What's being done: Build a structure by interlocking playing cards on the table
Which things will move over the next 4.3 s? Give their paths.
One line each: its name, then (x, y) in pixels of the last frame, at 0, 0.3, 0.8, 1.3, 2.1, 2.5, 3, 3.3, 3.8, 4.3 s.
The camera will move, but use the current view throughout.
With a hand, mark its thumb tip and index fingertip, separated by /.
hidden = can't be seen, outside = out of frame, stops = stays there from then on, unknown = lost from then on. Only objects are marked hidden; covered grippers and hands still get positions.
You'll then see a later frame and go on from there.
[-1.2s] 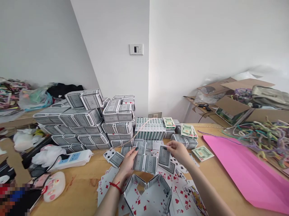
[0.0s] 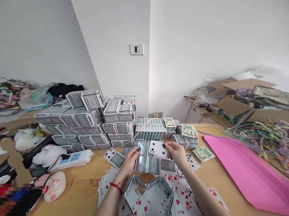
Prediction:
interlocked playing card piece: (146, 160) (147, 161) (150, 157) (151, 158) (152, 158) (151, 159) (151, 159) (150, 157) (146, 158) (139, 155)
black clubs playing card: (158, 149) (158, 144) (157, 146) (162, 150) (170, 153) (170, 154) (167, 156) (165, 155) (162, 150) (159, 150)
left hand: (140, 151)/(141, 146) (144, 155)/(145, 146) (144, 157)/(145, 148) (145, 158)/(147, 150) (143, 154)/(149, 151) (143, 155)/(149, 153) (143, 155)/(150, 153) (141, 155)/(148, 152) (140, 151)/(141, 143) (139, 154)/(139, 152)
right hand: (164, 144)/(164, 146) (166, 144)/(165, 144) (169, 146)/(164, 147) (176, 147)/(166, 148) (183, 149)/(172, 151) (186, 153)/(173, 154) (184, 158)/(173, 161) (177, 152)/(168, 158) (169, 149)/(178, 158) (159, 151)/(159, 152)

